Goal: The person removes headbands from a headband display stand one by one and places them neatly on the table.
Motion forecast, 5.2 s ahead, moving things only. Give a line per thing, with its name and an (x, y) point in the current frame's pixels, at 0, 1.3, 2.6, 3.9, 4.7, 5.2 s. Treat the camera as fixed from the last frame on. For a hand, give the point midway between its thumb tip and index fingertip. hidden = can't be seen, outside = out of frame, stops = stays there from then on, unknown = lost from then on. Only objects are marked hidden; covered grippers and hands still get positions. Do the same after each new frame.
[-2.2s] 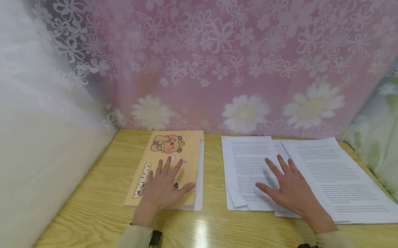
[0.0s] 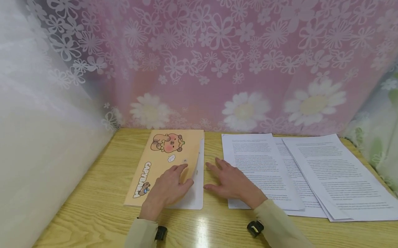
left hand: (194, 171) (198, 171) (185, 163) (167, 155) (172, 157) (174, 157)

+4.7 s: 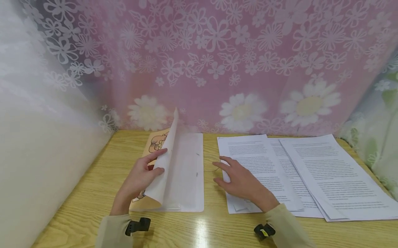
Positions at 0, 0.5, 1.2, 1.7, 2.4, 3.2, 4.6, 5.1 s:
stapled printed document: (253, 172) (253, 172) (253, 172) (253, 172) (255, 171) (258, 172) (253, 157) (238, 156)
right hand: (218, 171) (242, 166) (268, 167) (275, 171) (277, 170) (284, 169) (283, 161) (269, 160)

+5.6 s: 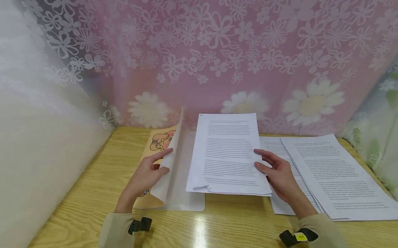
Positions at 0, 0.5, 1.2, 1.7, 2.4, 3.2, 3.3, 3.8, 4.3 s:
stapled printed document: (228, 154) (218, 155) (208, 158) (201, 158) (192, 159) (185, 159) (184, 159) (181, 160) (180, 160)
right hand: (258, 157) (248, 156) (237, 155) (230, 156) (221, 157) (212, 157) (211, 157) (206, 157) (200, 157)

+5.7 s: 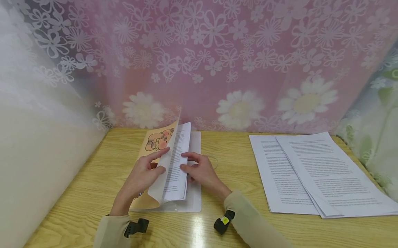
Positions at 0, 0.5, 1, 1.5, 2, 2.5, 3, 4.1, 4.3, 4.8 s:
right hand: (185, 160) (190, 158) (206, 159) (233, 158) (258, 155) (282, 153) (303, 153) (332, 163) (338, 166) (347, 171)

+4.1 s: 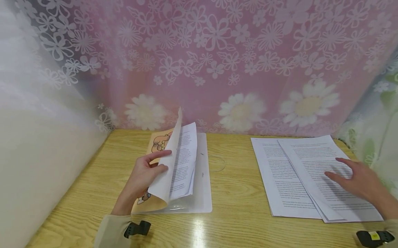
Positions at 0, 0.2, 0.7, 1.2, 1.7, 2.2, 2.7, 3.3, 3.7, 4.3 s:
stapled printed document: (330, 176) (330, 176) (328, 178) (325, 180) (323, 179) (323, 179) (323, 177) (320, 170) (313, 167) (300, 165)
right hand: (334, 166) (341, 170) (349, 174) (348, 176) (356, 176) (358, 176) (359, 169) (359, 166) (352, 164) (338, 161)

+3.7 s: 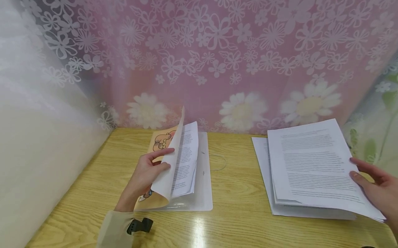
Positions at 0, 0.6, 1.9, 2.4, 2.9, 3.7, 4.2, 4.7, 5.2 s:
stapled printed document: (313, 166) (301, 164) (264, 165) (251, 163) (243, 161) (235, 159) (229, 155) (224, 152) (218, 153)
right hand: (353, 164) (339, 161) (299, 158) (283, 154) (275, 151) (264, 147) (260, 146) (256, 146) (250, 148)

